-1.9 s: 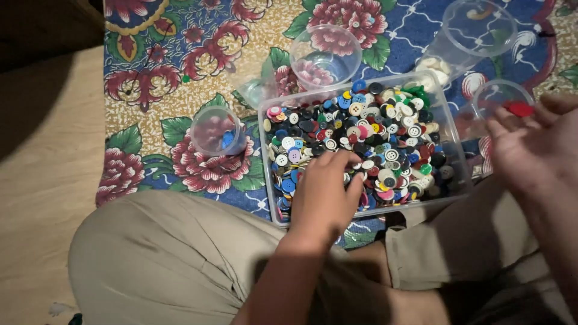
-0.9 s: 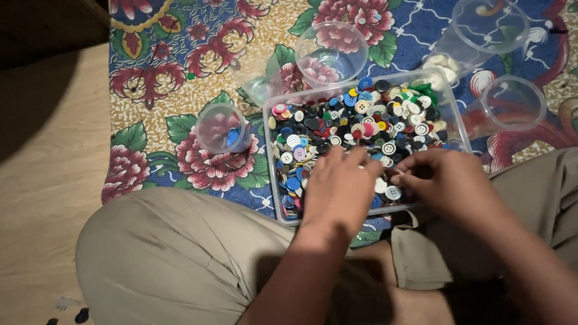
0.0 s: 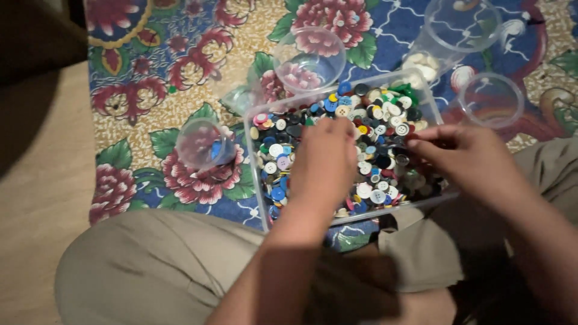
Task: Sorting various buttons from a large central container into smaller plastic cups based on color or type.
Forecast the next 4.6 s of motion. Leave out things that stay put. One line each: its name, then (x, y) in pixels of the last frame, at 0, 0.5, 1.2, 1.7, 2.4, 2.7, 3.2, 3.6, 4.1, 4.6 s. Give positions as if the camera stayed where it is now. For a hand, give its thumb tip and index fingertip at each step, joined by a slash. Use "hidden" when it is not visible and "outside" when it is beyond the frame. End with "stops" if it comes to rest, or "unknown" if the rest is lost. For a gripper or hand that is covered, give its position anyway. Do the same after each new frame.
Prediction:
dark red buttons: (411, 138) hidden hidden hidden (374, 131) (387, 127) (418, 147) (506, 115) hidden hidden
light blue button: hidden hidden hidden (304, 155) (320, 150) (326, 151) (317, 148) (314, 156) stops
left hand: (348, 143)/(350, 136) (334, 120)/(341, 93) (333, 152)/(333, 145) (315, 161)/(305, 151) (321, 158)/(315, 158) (330, 165)/(327, 165) (325, 156)/(313, 158) (313, 161)/(310, 156) (309, 160)/(309, 153) (315, 164)/(311, 158)
right hand: (416, 147)/(411, 147) (390, 103)/(385, 82) (381, 149)/(366, 141) (370, 141)/(372, 135) (388, 125)/(383, 129) (403, 124)/(399, 131) (423, 125)/(414, 114) (528, 96)/(532, 109) (403, 114)/(394, 94) (347, 158)/(342, 143)

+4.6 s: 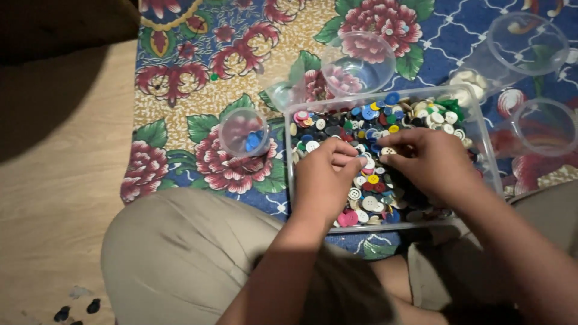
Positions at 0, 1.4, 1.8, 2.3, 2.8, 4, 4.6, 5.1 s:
light blue button: (361, 160) (358, 162) (359, 161) (358, 163) (355, 163) (382, 169) (377, 163) (381, 163)
bunch of blue buttons: (392, 99) (367, 115) (367, 118) (342, 122) (391, 137) (405, 160) (389, 163) (383, 165)
left hand: (360, 164)/(355, 158) (352, 166)/(355, 160) (355, 166)/(357, 159) (355, 167)/(355, 161) (351, 166)/(351, 158) (377, 178)/(377, 170) (372, 165)/(366, 155) (377, 166)/(379, 158)
right hand: (388, 163)/(384, 148) (379, 115)/(376, 108) (372, 122)/(373, 112) (352, 134)/(345, 129) (398, 149)/(386, 138) (423, 169)/(409, 141) (396, 176)/(385, 153) (393, 179)/(402, 131)

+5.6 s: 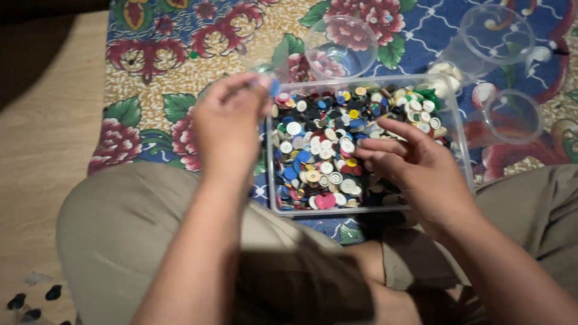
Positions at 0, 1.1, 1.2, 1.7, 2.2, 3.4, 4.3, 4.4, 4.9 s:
bunch of blue buttons: (274, 88) hidden hidden (227, 120) stops
left hand: (264, 89)/(256, 76) (263, 95)/(251, 85) (266, 98)/(256, 87) (323, 123)/(319, 111) (355, 174)/(357, 154) (355, 194)/(359, 169) (353, 195)/(354, 191) (354, 195)/(355, 180) (346, 185)/(352, 173)
right hand: (380, 158)/(381, 123) (396, 127)/(401, 116) (382, 132)/(383, 115) (367, 157)/(365, 133) (379, 164)/(379, 141) (381, 160)/(395, 129) (383, 181)/(382, 180) (389, 174)/(383, 164) (393, 174)/(395, 158)

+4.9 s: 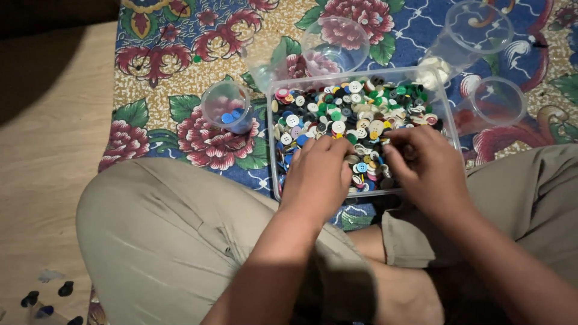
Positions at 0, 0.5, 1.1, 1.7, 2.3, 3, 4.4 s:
yellow button: hidden hidden hidden hidden hidden (358, 158) (412, 132)
left hand: (344, 166)/(349, 156) (336, 166)/(338, 134) (332, 155)/(337, 144) (343, 182)/(350, 189) (337, 172)/(342, 180) (337, 167)/(338, 150) (352, 149)/(360, 141)
right hand: (387, 154)/(388, 139) (381, 163)/(376, 151) (379, 159)/(378, 150) (377, 178)/(363, 174) (380, 187)/(367, 182) (374, 164)/(370, 147) (419, 137)/(406, 121)

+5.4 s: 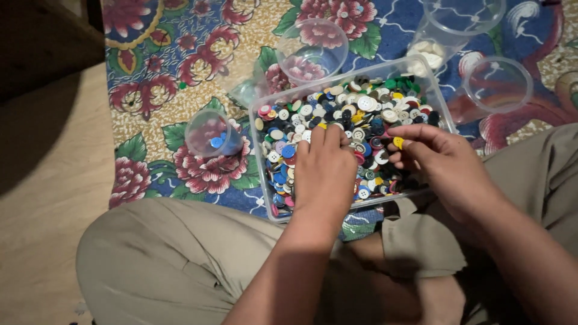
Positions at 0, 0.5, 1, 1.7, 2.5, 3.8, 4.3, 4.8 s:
yellow button: (398, 143) (382, 142) (379, 146) (356, 148) (357, 129) hidden (237, 96) (237, 96)
yellow button: hidden hidden (345, 149) (350, 136) (355, 123) hidden (250, 92) (250, 92)
left hand: (339, 162)/(343, 160) (348, 167)/(342, 156) (343, 159)/(335, 145) (343, 162)/(343, 155) (324, 169)/(324, 141) (325, 173)/(319, 150) (325, 174)/(323, 149) (314, 151)/(311, 138)
right hand: (406, 146)/(387, 134) (390, 146)/(372, 133) (387, 151)/(370, 139) (359, 154)/(343, 138) (359, 130)/(351, 119) (233, 47)/(235, 56) (352, 149)/(332, 123) (336, 175)/(321, 149)

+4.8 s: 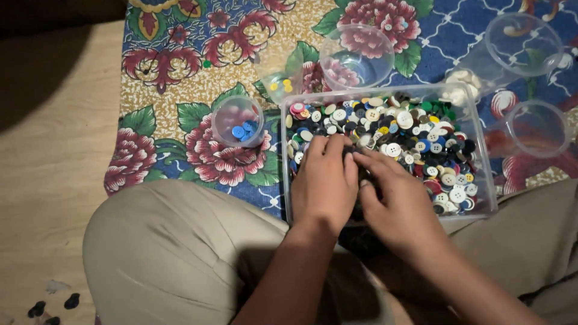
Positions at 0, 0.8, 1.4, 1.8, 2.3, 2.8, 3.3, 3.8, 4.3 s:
dark yellow button: hidden hidden hidden hidden hidden hidden hidden (389, 139) (420, 124)
left hand: (348, 160)/(347, 146) (343, 169)/(346, 147) (346, 169)/(348, 149) (345, 171)/(347, 150) (345, 178)/(348, 154) stops
right hand: (368, 188)/(356, 160) (428, 137)/(423, 132) (399, 137)/(404, 123) (415, 142)/(418, 139) (398, 144)/(402, 140) (390, 145)/(393, 130) (405, 148)/(401, 138) (396, 147)/(401, 139) (425, 130)/(417, 130)

